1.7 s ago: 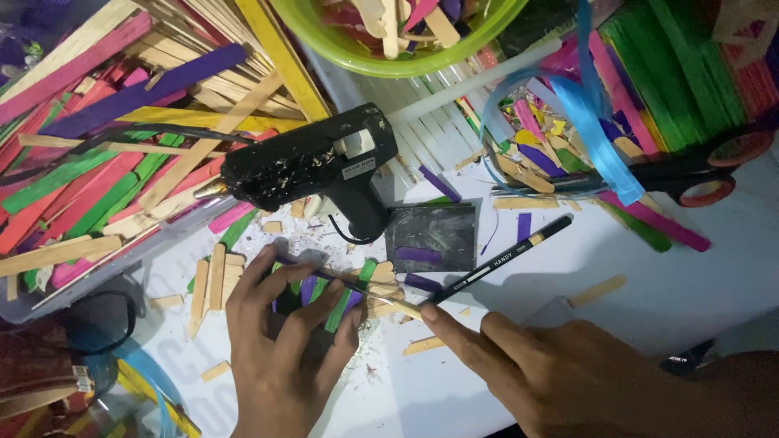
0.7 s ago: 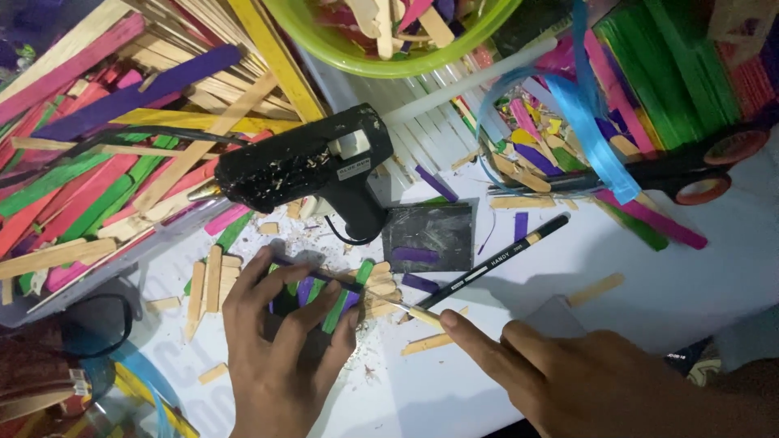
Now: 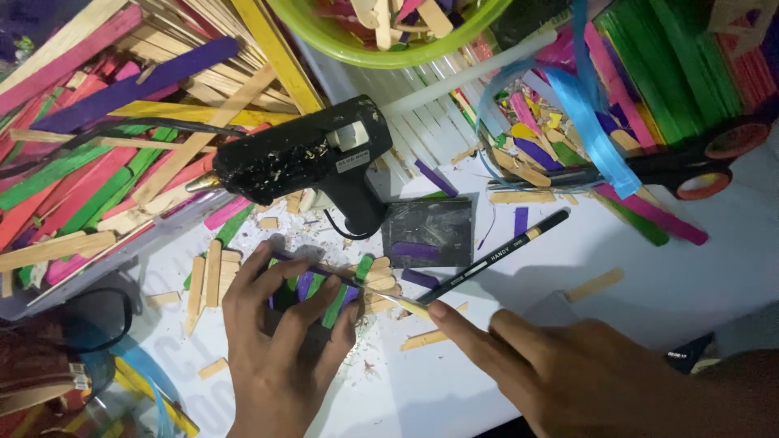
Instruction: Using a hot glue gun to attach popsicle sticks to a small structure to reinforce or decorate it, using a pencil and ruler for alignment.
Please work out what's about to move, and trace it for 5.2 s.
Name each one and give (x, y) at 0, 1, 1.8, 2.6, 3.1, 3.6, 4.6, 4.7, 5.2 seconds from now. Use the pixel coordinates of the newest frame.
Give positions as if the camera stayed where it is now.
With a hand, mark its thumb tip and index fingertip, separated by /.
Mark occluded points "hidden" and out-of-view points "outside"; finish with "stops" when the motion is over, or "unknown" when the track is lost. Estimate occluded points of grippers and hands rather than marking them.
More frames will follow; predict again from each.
green and purple striped popsicle-stick structure: (314, 294) (313, 295) (313, 295) (314, 294) (314, 293) (314, 292) (313, 299) (320, 305) (331, 370)
pale yellow utility knife: (419, 310) (415, 312) (428, 314) (418, 312) (428, 312) (423, 312) (509, 250) (525, 211) (503, 181)
left hand: (351, 308)/(333, 288) (352, 309)/(332, 288) (351, 308)/(333, 288) (352, 309)/(333, 289) (350, 308)/(333, 288) (351, 308)/(333, 287) (360, 321)/(330, 280) (358, 326)/(335, 291) (387, 391)/(362, 374)
right hand: outside/(434, 312) outside/(430, 314) outside/(443, 317) outside/(429, 311) outside/(443, 310) outside/(434, 311) (561, 295)/(515, 238) (571, 273)/(537, 217) (422, 414)/(396, 348)

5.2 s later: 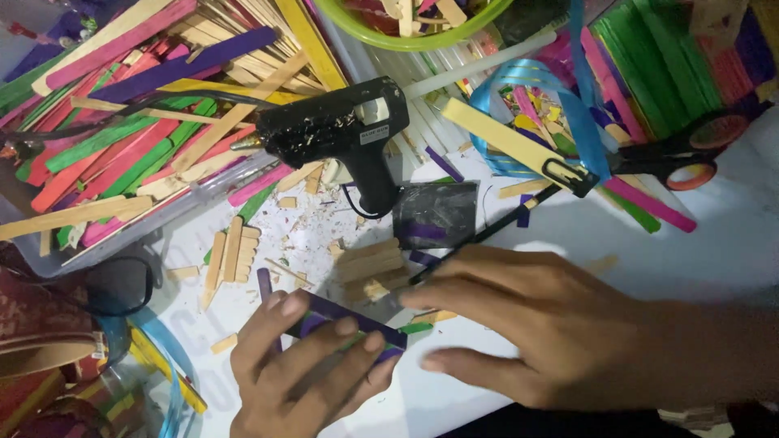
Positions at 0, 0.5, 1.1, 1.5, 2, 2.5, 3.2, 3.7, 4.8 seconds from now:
green and purple striped popsicle-stick structure: (344, 335) (347, 316) (342, 318) (347, 318) (334, 314) (364, 319) (353, 319) (332, 346) (380, 287)
dark square of sandpaper: (436, 214) (436, 214) (436, 214) (436, 214) (436, 214) (436, 214) (436, 214) (436, 214) (421, 177)
small green stick offcut: hidden hidden (398, 319) (402, 345) (401, 328) (421, 339) (403, 247) (403, 247) hidden
left hand: (396, 359)/(374, 336) (396, 343)/(386, 326) (394, 350)/(369, 331) (393, 361)/(361, 341) (381, 342)/(362, 337) (399, 344)/(389, 348) (405, 354)/(368, 318) (409, 371)/(364, 329) (339, 199)/(388, 225)
right hand: (432, 364)/(409, 305) (396, 295)/(409, 300) (408, 313)/(398, 314) (409, 333)/(415, 344) (416, 318)/(393, 327) (408, 371)/(412, 332) (402, 342)/(389, 332) (428, 268)/(424, 247) (443, 250)/(463, 216)

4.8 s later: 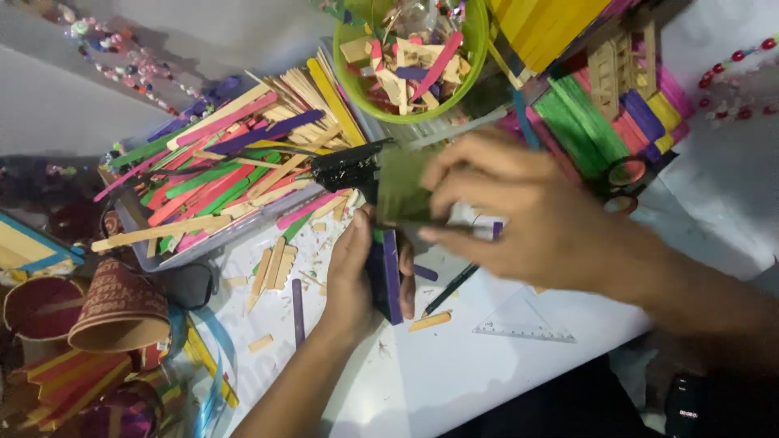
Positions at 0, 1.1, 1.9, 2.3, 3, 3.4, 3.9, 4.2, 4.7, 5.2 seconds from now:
green and purple striped popsicle-stick structure: (387, 275) (379, 285) (376, 290) (378, 279) (367, 284) (365, 283) (389, 287) (389, 287) (364, 276) (385, 280)
dark square of sandpaper: (411, 189) (414, 204) (405, 227) (413, 242) (398, 271) (401, 278) (403, 253) (399, 249) (397, 272) (403, 246)
left hand: (360, 209)/(393, 233) (373, 223)/(399, 242) (380, 244)/(392, 249) (398, 270)/(395, 247) (392, 306)/(384, 253) (395, 302)/(386, 263) (395, 302)/(387, 265) (398, 298)/(388, 262) (386, 295)/(384, 263) (390, 295)/(384, 264)
right hand: (427, 236)/(439, 214) (426, 202)/(404, 204) (432, 212)/(395, 220) (451, 232)/(408, 232) (425, 271)/(393, 261) (424, 264)/(396, 267) (421, 261)/(394, 262) (416, 246)/(389, 247) (434, 254)/(390, 265) (419, 260)/(396, 259)

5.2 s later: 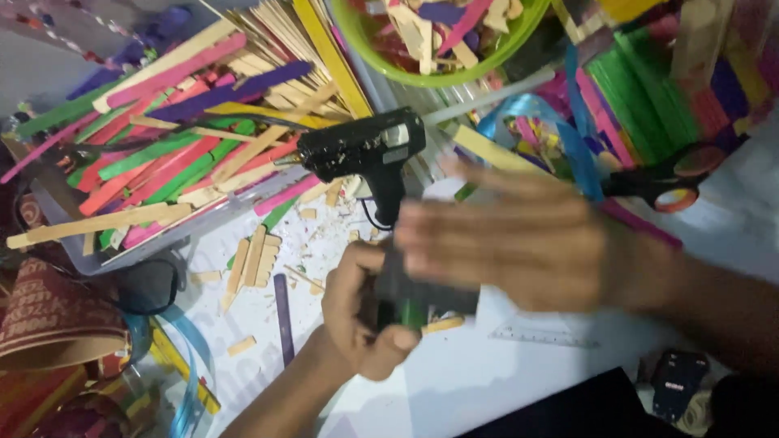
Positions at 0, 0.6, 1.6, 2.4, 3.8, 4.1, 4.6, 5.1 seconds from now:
green and purple striped popsicle-stick structure: (399, 311) (374, 303) (370, 309) (402, 311) (372, 300) (398, 307) (372, 305) (394, 316)
dark square of sandpaper: (428, 275) (427, 288) (423, 312) (438, 230) (425, 318) (429, 257) (422, 320) (428, 289)
left hand: (410, 340)/(396, 283) (402, 338)/(401, 271) (396, 346)/(392, 288) (403, 346)/(410, 271) (399, 330)/(401, 271) (406, 336)/(394, 281) (408, 337)/(394, 286) (410, 330)/(405, 278)
right hand: (445, 288)/(419, 294) (444, 291)/(411, 293) (444, 296)/(414, 300) (462, 226)/(429, 229) (461, 327)/(399, 310) (437, 289)/(417, 275) (422, 301)/(419, 293) (447, 323)/(415, 306)

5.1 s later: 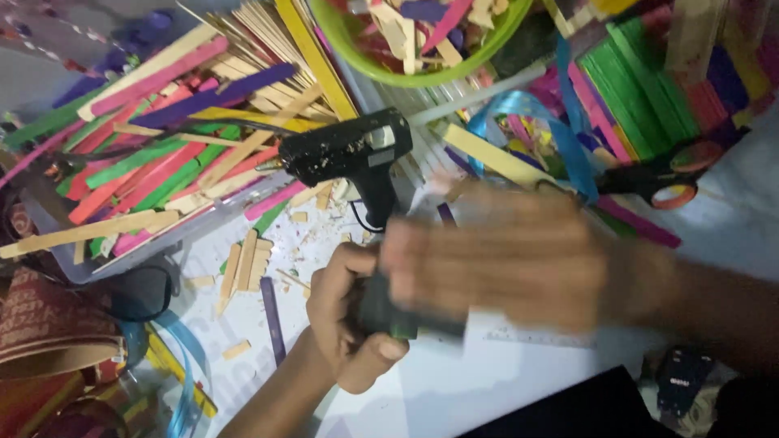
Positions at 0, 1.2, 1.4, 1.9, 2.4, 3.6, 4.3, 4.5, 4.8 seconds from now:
green and purple striped popsicle-stick structure: (380, 319) (397, 322) (405, 320) (425, 335) (435, 328) (424, 282) (423, 319) (420, 314) (427, 307)
dark square of sandpaper: (411, 292) (497, 187) (445, 177) stops
left hand: (395, 333)/(392, 280) (407, 369)/(401, 277) (426, 370)/(411, 281) (453, 378)/(435, 294) (473, 362)/(445, 301) (393, 291)/(391, 285) (415, 351)/(411, 315) (425, 335)/(420, 306) (416, 303)/(408, 285)
right hand: (432, 326)/(398, 310) (473, 203)/(443, 206) (442, 354)/(410, 285) (436, 281)/(424, 262) (458, 361)/(449, 295) (441, 295)/(438, 276) (454, 340)/(456, 329) (434, 331)/(438, 319) (436, 316)/(435, 280)

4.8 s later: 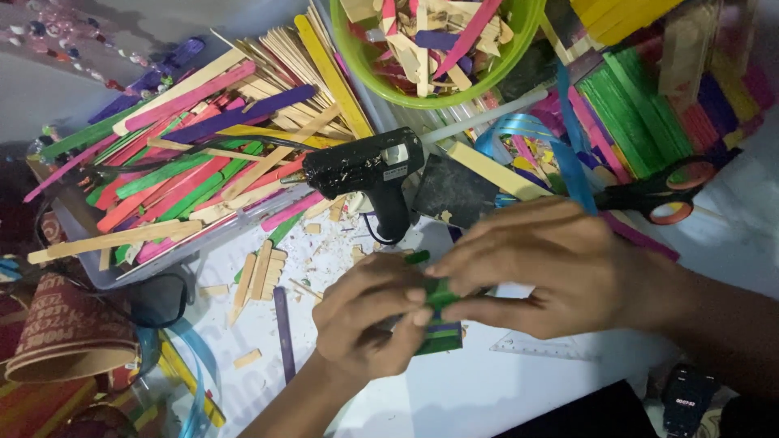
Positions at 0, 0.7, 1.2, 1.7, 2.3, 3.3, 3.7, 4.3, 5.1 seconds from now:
green and purple striped popsicle-stick structure: (436, 316) (449, 300) (475, 297) (470, 276) (468, 287) (476, 343) outside (478, 383) (429, 317)
dark square of sandpaper: (455, 191) (455, 191) (455, 191) (455, 191) (455, 191) (458, 178) (445, 252) (461, 270) (461, 270)
long purple popsicle stick: (285, 333) (285, 333) (285, 333) (285, 333) (285, 333) (285, 333) (285, 333) (293, 348) (444, 248)
left hand: (425, 312)/(417, 295) (404, 288)/(394, 275) (447, 324)/(423, 254) (445, 326)/(405, 259) (442, 329)/(396, 273) (470, 393)/(448, 339) outside outside (416, 365)/(369, 321)
right hand: (445, 325)/(444, 289) (442, 288)/(426, 239) (450, 280)/(444, 261) (484, 308)/(453, 245) (476, 327)/(458, 253) (477, 196)/(479, 197) (474, 270)/(467, 256) (286, 343)/(318, 366) (482, 260)/(462, 243)

